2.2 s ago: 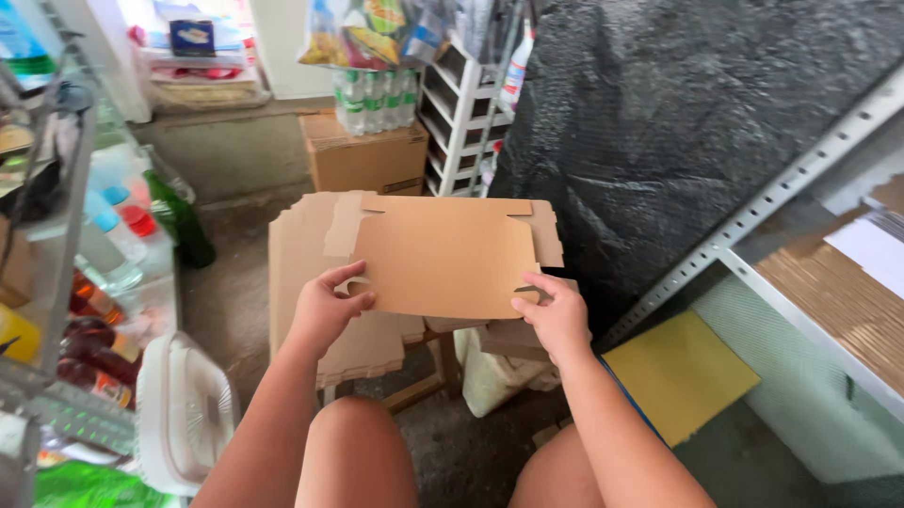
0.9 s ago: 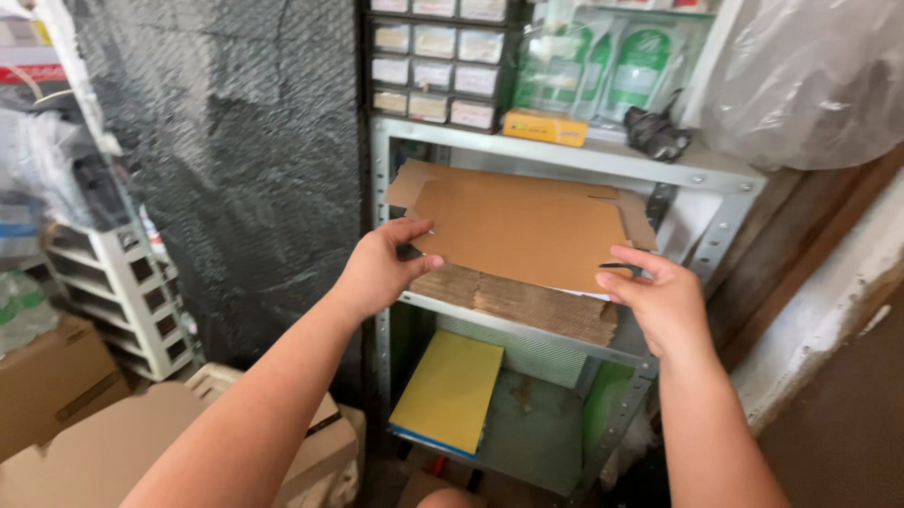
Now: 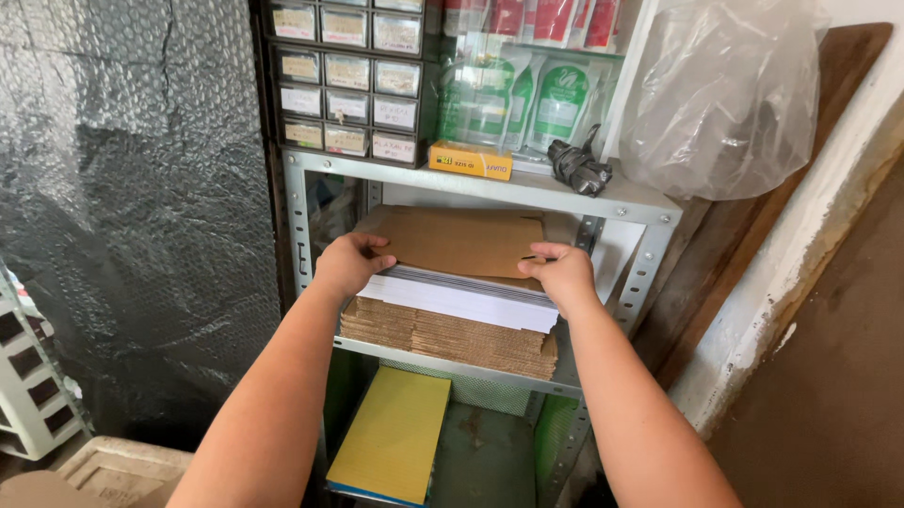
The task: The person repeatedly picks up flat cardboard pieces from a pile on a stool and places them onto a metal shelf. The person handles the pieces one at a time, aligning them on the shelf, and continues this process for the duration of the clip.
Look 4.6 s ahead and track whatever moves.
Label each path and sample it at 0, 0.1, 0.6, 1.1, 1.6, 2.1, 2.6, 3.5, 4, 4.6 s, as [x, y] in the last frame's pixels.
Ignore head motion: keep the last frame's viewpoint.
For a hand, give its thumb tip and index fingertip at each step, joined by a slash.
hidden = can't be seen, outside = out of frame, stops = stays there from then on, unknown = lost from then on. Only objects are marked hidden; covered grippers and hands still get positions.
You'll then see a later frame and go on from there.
left hand: [393, 260]/[385, 245] [392, 260]/[386, 245] [397, 265]/[391, 250] [395, 266]/[395, 254] [386, 261]/[390, 254] [387, 262]/[389, 257] [389, 263]/[394, 259] [386, 298]/[395, 261] [388, 306]/[401, 267] [373, 357]/[371, 316]
right hand: [517, 269]/[533, 249] [514, 271]/[529, 252] [525, 279]/[530, 270] [524, 295]/[528, 278] [531, 293]/[531, 279] [532, 294]/[530, 282] [532, 291]/[531, 283] [522, 290]/[523, 289] [524, 291]/[524, 292] [486, 297]/[486, 287]

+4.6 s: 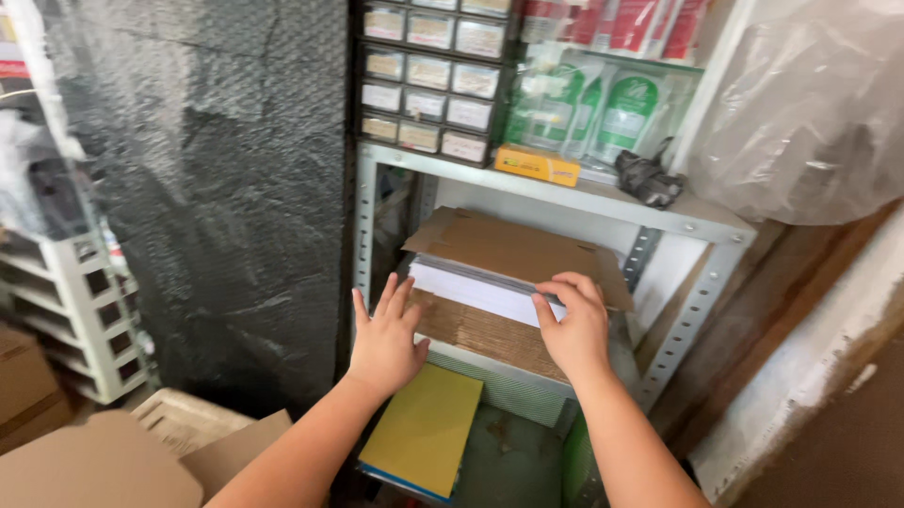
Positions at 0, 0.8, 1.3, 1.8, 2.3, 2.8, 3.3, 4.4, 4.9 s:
flat brown cardboard box blank: [517, 254] [488, 255] [488, 255] hidden hidden hidden hidden hidden hidden
flat brown cardboard box blank: [85, 466] [85, 466] [85, 466] [85, 466] outside outside outside outside outside
left hand: [425, 343]/[426, 304] outside outside outside outside outside outside outside outside
right hand: [539, 297]/[540, 288] [273, 393]/[269, 392] [192, 475]/[202, 459] [183, 494]/[211, 468] [181, 482]/[208, 459] [196, 466]/[209, 455] [185, 445]/[190, 450] outside outside

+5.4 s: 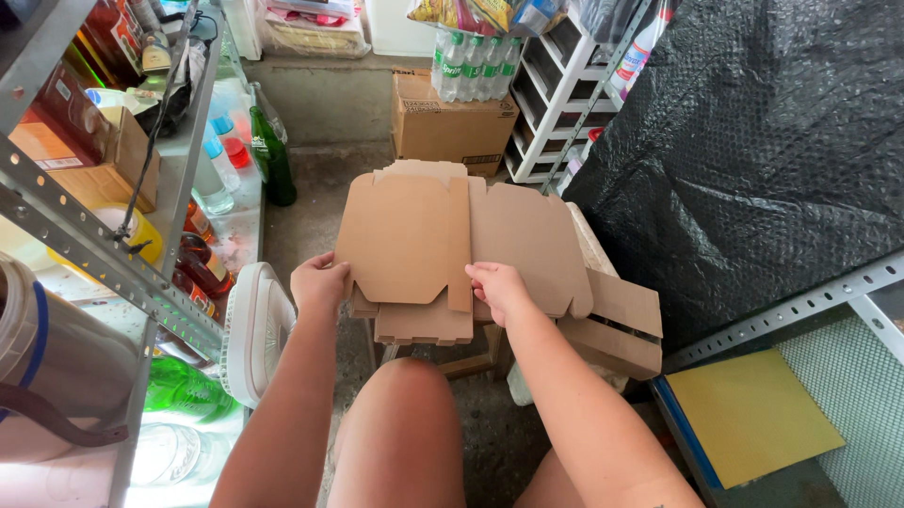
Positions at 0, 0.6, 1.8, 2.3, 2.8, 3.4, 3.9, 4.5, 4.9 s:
flat brown cardboard box blank: [404, 238] [412, 238] [453, 215] [448, 222] [456, 239] [461, 244] [503, 242] [768, 307] outside
left hand: [346, 266]/[333, 255] [353, 259]/[335, 252] [413, 223]/[397, 213] [431, 241]/[408, 236] [387, 263]/[355, 235] [394, 277]/[385, 247] [429, 275]/[419, 242] [619, 303]/[628, 258] [828, 394]/[867, 337]
right hand: [465, 266]/[477, 265] [475, 266]/[481, 250] [595, 263]/[536, 251] [500, 265]/[526, 253] [518, 282]/[549, 265] [524, 294]/[536, 261] [565, 302]/[584, 269] [829, 443]/[888, 408] outside

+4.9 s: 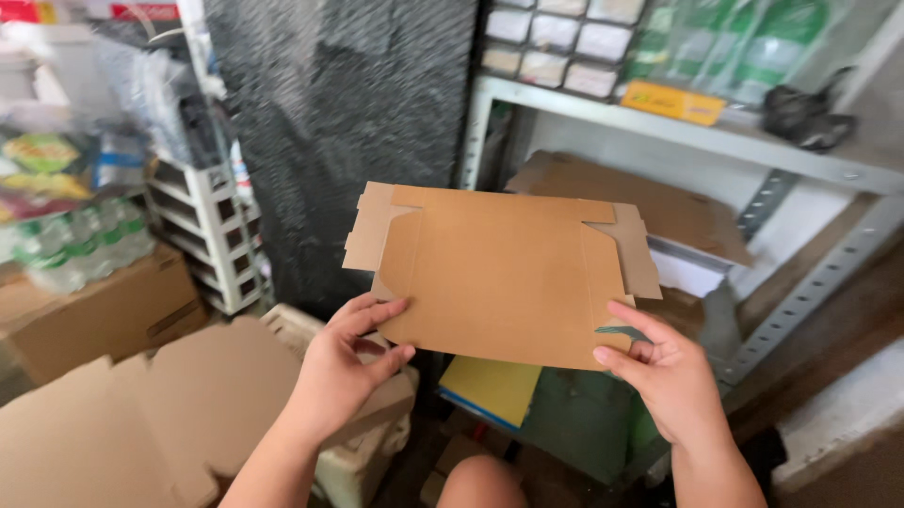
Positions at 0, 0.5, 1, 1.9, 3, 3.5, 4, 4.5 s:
flat brown cardboard box blank: [501, 277] [632, 227] [640, 183] [632, 194] stops
left hand: [410, 352]/[405, 302] [526, 256]/[530, 226] [544, 200]/[542, 173] [550, 201]/[547, 184] [550, 201]/[551, 194] [546, 200]/[547, 192] [536, 194]/[549, 191] [536, 196]/[548, 195]
right hand: [600, 355]/[612, 304] [719, 307]/[737, 265] [703, 243]/[732, 213] [692, 236]/[700, 222] [685, 246]/[695, 237] stops

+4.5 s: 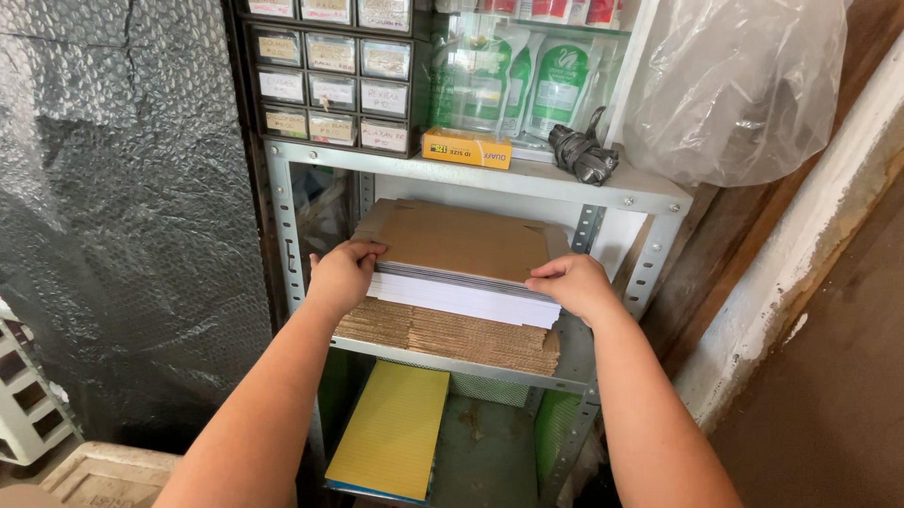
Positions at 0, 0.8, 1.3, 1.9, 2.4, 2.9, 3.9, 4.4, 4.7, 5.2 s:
flat brown cardboard box blank: [462, 240] outside stops
left hand: [372, 257]/[386, 253] [324, 448]/[333, 447] outside outside outside outside outside outside outside outside
right hand: [524, 286]/[531, 274] [382, 352]/[378, 348] [200, 490]/[196, 490] outside outside outside outside outside outside/[110, 505] outside

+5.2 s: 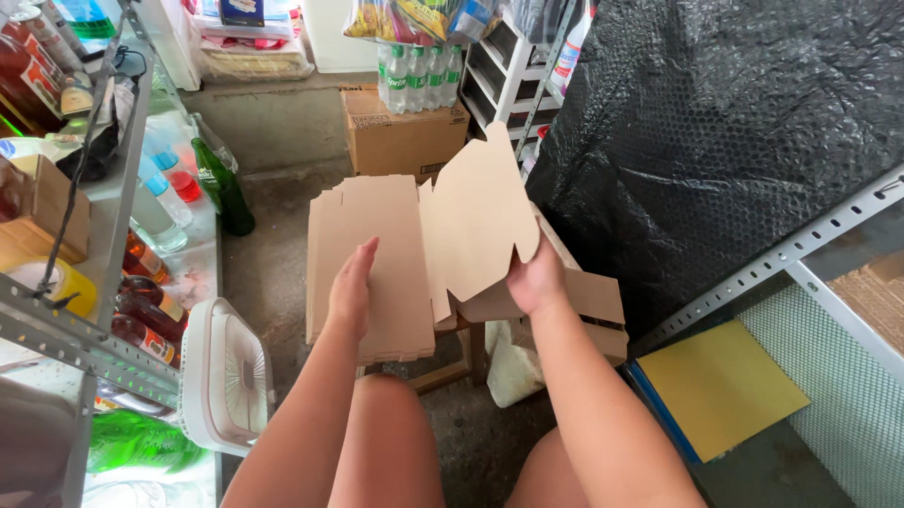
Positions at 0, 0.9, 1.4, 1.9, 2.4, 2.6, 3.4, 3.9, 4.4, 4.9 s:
flat brown cardboard box blank: [429, 254] [352, 262] [353, 258] [355, 261] [362, 238] [386, 242] [436, 187] [421, 193] [441, 212] [457, 232]
left hand: [360, 249]/[372, 239] [269, 273]/[273, 268] [279, 283]/[271, 276] [283, 280]/[275, 275] [309, 259]/[303, 252] [341, 256]/[339, 250] [424, 230]/[394, 222] [418, 233]/[402, 226] [358, 244]/[312, 202] [379, 282]/[372, 246]
right hand: [532, 213]/[508, 204] [428, 271]/[441, 267] [422, 269]/[429, 266] [410, 274]/[424, 259] [438, 263]/[443, 236] [463, 263]/[463, 235] [499, 270]/[516, 239] [486, 263]/[531, 228] [506, 268]/[526, 234] [521, 277]/[531, 245]

